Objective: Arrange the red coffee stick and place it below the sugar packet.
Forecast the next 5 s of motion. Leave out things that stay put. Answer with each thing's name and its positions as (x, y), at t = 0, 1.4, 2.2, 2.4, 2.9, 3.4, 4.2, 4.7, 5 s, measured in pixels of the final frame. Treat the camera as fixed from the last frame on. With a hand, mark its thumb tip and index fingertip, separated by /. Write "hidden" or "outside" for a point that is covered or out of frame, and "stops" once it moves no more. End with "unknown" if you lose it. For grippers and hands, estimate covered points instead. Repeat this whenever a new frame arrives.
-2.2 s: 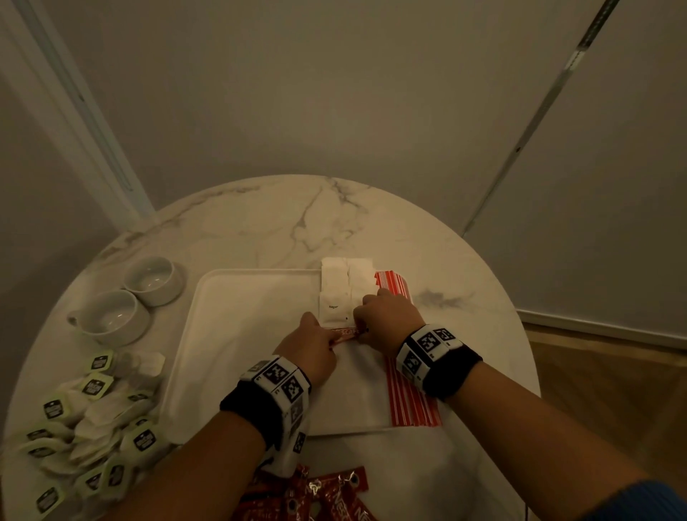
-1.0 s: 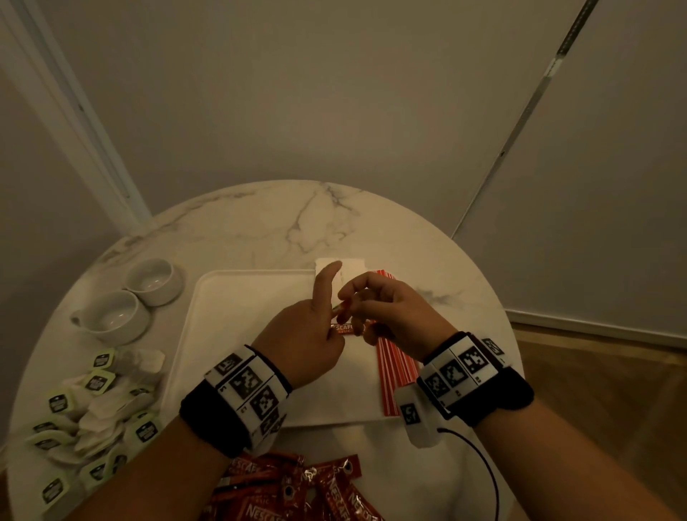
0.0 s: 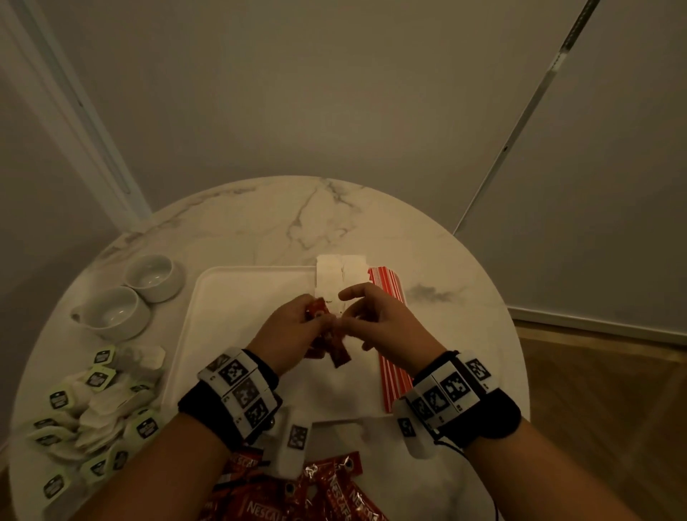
red Nescafe coffee stick: (331, 334) (349, 344) (345, 335) stops
red Nescafe coffee stick: hidden hidden hidden hidden hidden hidden hidden (306, 356) (337, 340)
left hand: (334, 310)/(335, 313) (339, 384)/(338, 347) (339, 375)/(330, 333) (339, 375)/(336, 332) (340, 377)/(337, 331) (301, 431)/(311, 418) (278, 441)/(302, 424) (280, 340)/(282, 308) (289, 337)/(306, 331)
right hand: (334, 319)/(338, 297) (348, 388)/(347, 343) (348, 374)/(345, 335) (345, 374)/(341, 337) (348, 369)/(344, 334) outside/(320, 442) (316, 467)/(319, 417) (306, 378)/(301, 375) (339, 354)/(330, 357)

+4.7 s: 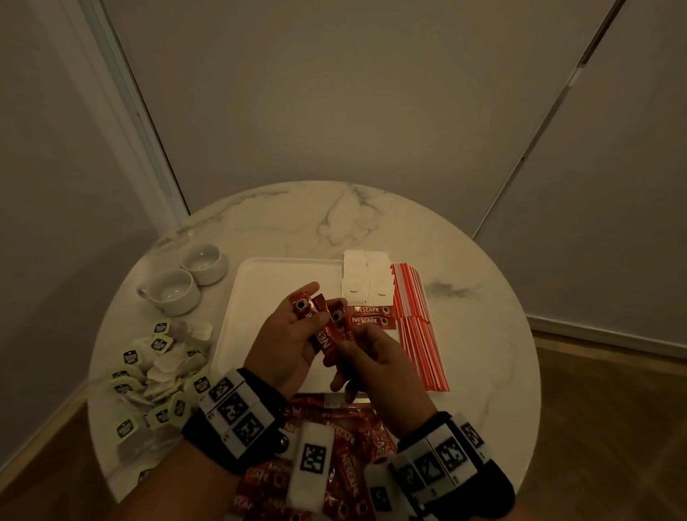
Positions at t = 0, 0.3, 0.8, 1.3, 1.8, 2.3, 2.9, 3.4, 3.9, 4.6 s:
red Nescafe coffee stick: (341, 325) (367, 315) (368, 319) (356, 336) (362, 352) (373, 342) (372, 334) stops
red Nescafe coffee stick: (318, 328) (319, 328) (337, 334) (326, 320) (330, 332) (333, 341) (338, 354) (336, 342) (345, 332) (359, 319)
red Nescafe coffee stick: hidden hidden hidden hidden hidden hidden hidden hidden (352, 367) (344, 348)
left hand: (320, 312)/(321, 285) (326, 312)/(340, 307) (373, 347)/(365, 347) (346, 336)/(345, 345) (355, 345)/(349, 339) (328, 354)/(326, 342) (329, 361)/(324, 355) (333, 348)/(326, 347) (347, 303)/(366, 296) (376, 350)/(376, 345)
right hand: (342, 341)/(337, 340) (368, 326)/(360, 329) (370, 334)/(384, 336) (373, 313)/(385, 294) (370, 364)/(361, 344) (358, 364)/(363, 337) (354, 357)/(362, 329) (361, 353)/(364, 322) (349, 350)/(360, 334) (366, 332)/(372, 334)

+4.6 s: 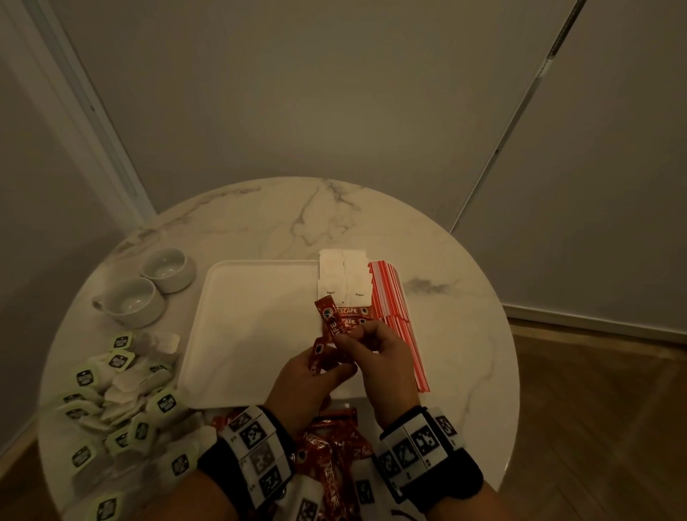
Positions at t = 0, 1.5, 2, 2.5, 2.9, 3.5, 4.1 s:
red Nescafe coffee stick: (334, 324) (349, 349) stops
red Nescafe coffee stick: (319, 356) (337, 372) (338, 372) (342, 349) (346, 328) (352, 362) (351, 361)
left hand: (351, 356)/(352, 350) (334, 374)/(347, 345) (333, 376)/(344, 342) (334, 350)/(349, 359) (326, 332)/(332, 330) (330, 362)/(328, 361) (330, 356)/(335, 353)
right hand: (341, 338)/(348, 340) (343, 375)/(342, 349) (345, 377)/(343, 346) (347, 348)/(343, 330) (375, 331)/(373, 333) (380, 359)/(376, 359) (372, 355)/(372, 352)

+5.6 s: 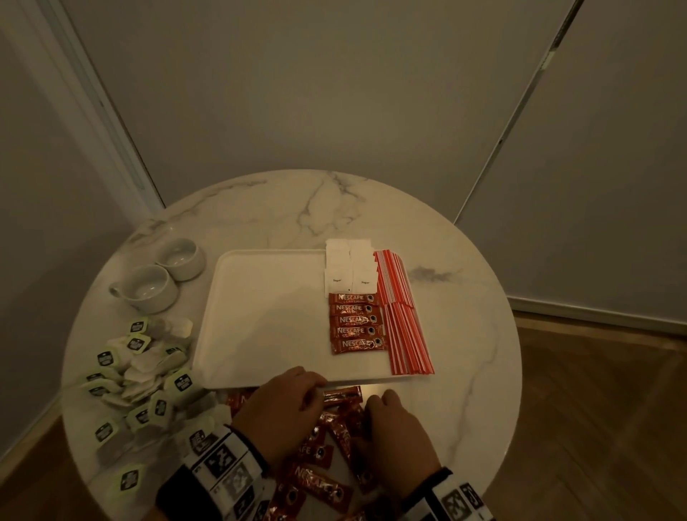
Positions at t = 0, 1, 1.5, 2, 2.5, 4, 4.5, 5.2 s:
red Nescafe coffee stick: hidden (354, 350) (357, 340) (356, 364) (355, 366) (357, 356) stops
red Nescafe coffee stick: hidden hidden (310, 331) (325, 349) hidden (323, 330) (348, 327) (358, 363)
left hand: (326, 382)/(335, 374) (349, 333)/(372, 337) (347, 335)/(344, 334) (337, 355)/(326, 374) (336, 365)/(344, 357) (328, 341)/(340, 332) (340, 316)/(360, 310) (340, 352)/(333, 362)
right hand: (349, 425)/(359, 409) (331, 358)/(331, 339) (347, 339)/(335, 347) (370, 362)/(373, 355) (347, 383)/(346, 361) (356, 376)/(349, 345) (351, 345)/(349, 342) (378, 359)/(374, 352)

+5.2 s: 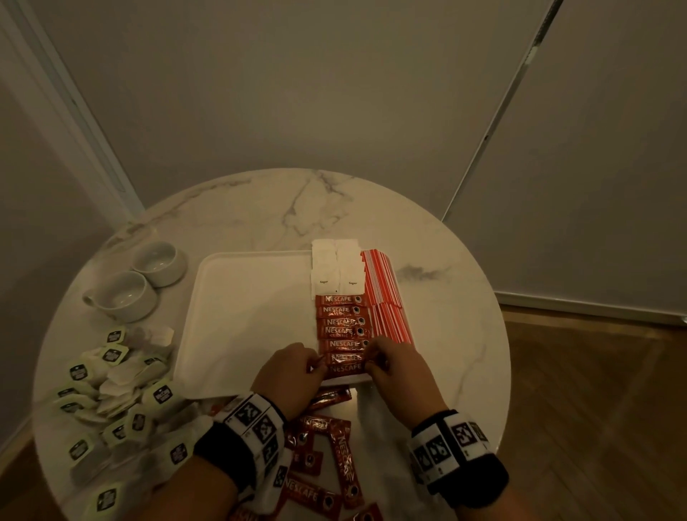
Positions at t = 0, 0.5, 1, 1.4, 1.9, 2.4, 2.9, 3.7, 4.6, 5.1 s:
red Nescafe coffee stick: hidden hidden hidden hidden (341, 452) (331, 438) (307, 395) (270, 363) (268, 384) (271, 385)
red Nescafe coffee stick: hidden hidden hidden hidden hidden hidden (274, 370) (235, 332) (244, 363) (239, 354)
red Nescafe coffee stick: hidden hidden hidden hidden hidden hidden (265, 370) (226, 333) (239, 362) (236, 353)
red Nescafe coffee stick: hidden hidden hidden hidden hidden hidden (252, 371) (216, 333) (234, 362) (230, 352)
left hand: (327, 357)/(320, 367) (329, 356)/(320, 354) (336, 356)/(330, 315) (320, 348)/(324, 324) (282, 458)/(289, 410) (303, 420)/(291, 412) (300, 385)/(301, 376) (259, 335)/(258, 338) (258, 370)/(257, 368) (255, 361)/(258, 347)
right hand: (365, 362)/(361, 355) (361, 355)/(361, 344) (345, 383)/(343, 366) (353, 392)/(347, 379) outside/(328, 466) (330, 469)/(333, 440) (313, 391)/(313, 385) (287, 344)/(277, 333) (291, 368)/(287, 364) (284, 350)/(285, 347)

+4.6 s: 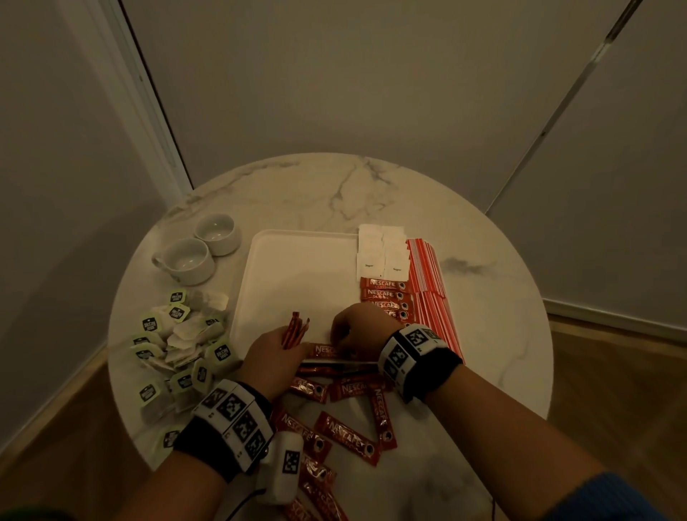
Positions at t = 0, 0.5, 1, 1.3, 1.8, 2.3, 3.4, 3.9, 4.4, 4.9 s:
red Nescafe coffee stick: (301, 331) (296, 323) (330, 283) (343, 271) (324, 291) (344, 287) (327, 339) (336, 335) stops
red Nescafe coffee stick: (294, 330) (291, 322) (309, 294) (297, 298) (282, 291) (303, 319) hidden (302, 270) (372, 252) (350, 264)
red Nescafe coffee stick: (290, 330) (285, 321) (293, 289) (282, 289) (271, 287) (299, 323) hidden (294, 267) (297, 265) (315, 271)
left hand: (311, 340)/(311, 338) (308, 331)/(311, 318) (324, 293)/(336, 285) (308, 285)/(320, 296) (305, 290)/(310, 294) (310, 321)/(322, 315) (338, 372)/(356, 347) (316, 281)/(323, 279) (309, 274)/(326, 279) (317, 267)/(322, 266)
right hand: (338, 343)/(333, 339) (333, 325)/(333, 322) (323, 295)/(332, 289) (338, 286)/(353, 288) (348, 290)/(343, 279) (348, 271)/(335, 256) (326, 325)/(320, 323) (336, 258)/(329, 267) (358, 241)/(349, 247) (359, 268)/(346, 256)

